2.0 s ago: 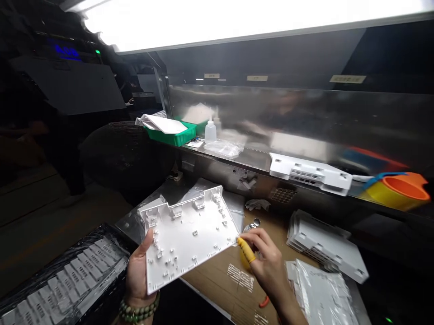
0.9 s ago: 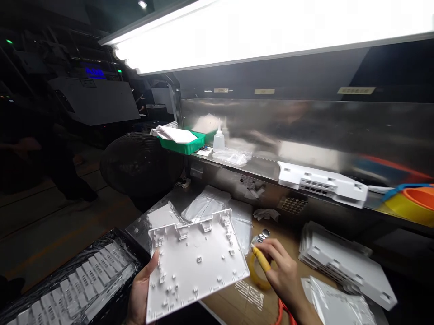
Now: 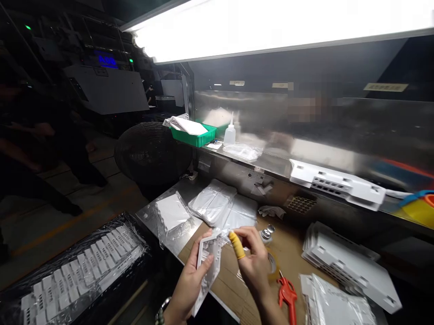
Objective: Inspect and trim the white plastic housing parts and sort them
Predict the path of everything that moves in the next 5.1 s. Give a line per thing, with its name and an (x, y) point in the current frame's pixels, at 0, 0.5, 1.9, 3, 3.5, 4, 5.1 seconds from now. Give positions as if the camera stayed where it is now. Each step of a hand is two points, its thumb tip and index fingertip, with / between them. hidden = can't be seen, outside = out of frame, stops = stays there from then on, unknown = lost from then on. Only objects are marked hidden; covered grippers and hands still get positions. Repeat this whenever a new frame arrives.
white plastic housing: (207, 266) (212, 273) (137, 315) (127, 310) (179, 264) (238, 289) (258, 268)
red air blow gun: (288, 293) (288, 293) outside outside (294, 285) (287, 281) (287, 281)
small white wiping pad: (228, 233) (230, 237) (265, 263) stops
left hand: (211, 252)/(208, 231) (215, 256)/(212, 236) outside/(125, 316) outside/(123, 318) (164, 261)/(163, 260) (226, 244)/(226, 257) (240, 228)/(240, 225)
right hand: (238, 239)/(233, 234) (238, 244)/(234, 239) outside outside (293, 278)/(299, 280) (275, 294)/(264, 287) (272, 277)/(281, 279)

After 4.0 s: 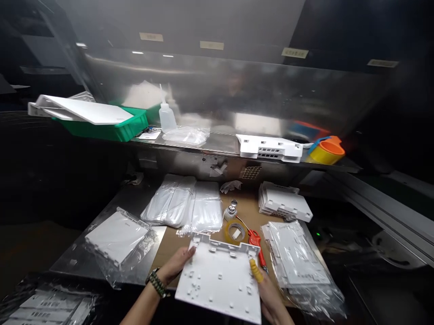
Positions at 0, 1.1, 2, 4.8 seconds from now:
white plastic housing: (220, 276) (228, 241) (218, 229) (316, 245)
clear plastic bag: (207, 208) (207, 209) (201, 214) (335, 287)
left hand: (197, 245)/(200, 255) (208, 216)/(207, 212) (213, 206)/(216, 199) unknown
right hand: (251, 264)/(241, 260) (245, 251)/(252, 244) (224, 248)/(232, 235) unknown

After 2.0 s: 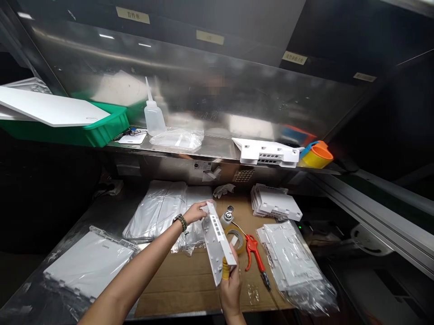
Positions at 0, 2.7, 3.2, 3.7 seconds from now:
white plastic housing: (218, 242) (316, 249) stops
white plastic housing: hidden hidden (307, 251) (270, 274)
clear plastic bag: (197, 226) (338, 290) stops

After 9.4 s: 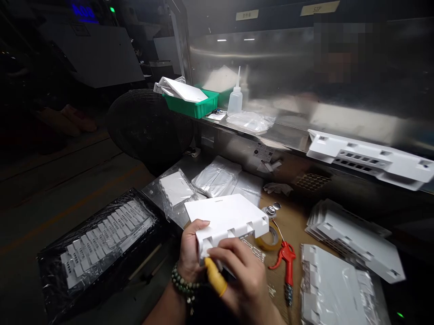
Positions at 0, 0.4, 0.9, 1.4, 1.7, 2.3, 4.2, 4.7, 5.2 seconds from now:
white plastic housing: (226, 219) (224, 220) (225, 220) (231, 227) (231, 220) (229, 224) (246, 258) (250, 254) (255, 250)
small white wiping pad: (205, 256) (202, 257) (201, 254) (319, 253) (324, 253) (227, 246) (345, 253) stops
left hand: (210, 222)/(224, 211) (215, 225)/(229, 213) (215, 225)/(228, 216) (197, 210)/(208, 206) (176, 204)/(204, 197) (189, 207)/(213, 200) unknown
right hand: (216, 261)/(212, 255) (210, 262)/(204, 256) (208, 264)/(202, 254) (329, 252)/(324, 247) (331, 252)/(324, 249) (238, 257)/(235, 247) (346, 259)/(337, 251) unknown

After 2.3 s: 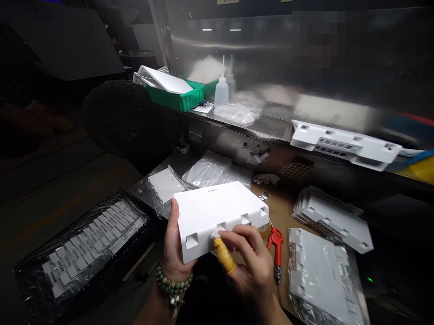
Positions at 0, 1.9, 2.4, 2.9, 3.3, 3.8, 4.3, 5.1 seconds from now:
white plastic housing: (218, 215) (235, 245) (239, 241) (243, 236) (236, 220) (247, 222) (246, 221) (223, 211)
small white wiping pad: (216, 235) (323, 231) (322, 232) (321, 233) (314, 226) (308, 223) (309, 240) (205, 243)
right hand: (226, 245)/(223, 235) (323, 235)/(316, 230) unknown

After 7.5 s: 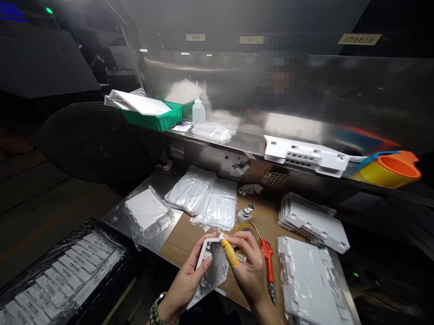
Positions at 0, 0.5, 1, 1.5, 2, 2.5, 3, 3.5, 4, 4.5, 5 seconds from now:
white plastic housing: (212, 269) (226, 283) (202, 287) (174, 291) (170, 290) (163, 300) (165, 256) (160, 216) (162, 200) (167, 204) (164, 207)
small white wiping pad: (222, 237) (245, 235) (245, 257) (245, 234) (247, 241) stops
small metal trimming blade: hidden hidden hidden hidden hidden hidden hidden hidden (240, 169) (250, 172) (174, 198)
left hand: (211, 254)/(212, 235) (200, 268)/(197, 249) unknown
right hand: (228, 245)/(224, 240) (250, 238)/(250, 238) (248, 257)/(248, 254) (248, 237)/(247, 235) (265, 250)/(269, 239) (230, 232)/(223, 226) (205, 231)/(205, 231) unknown

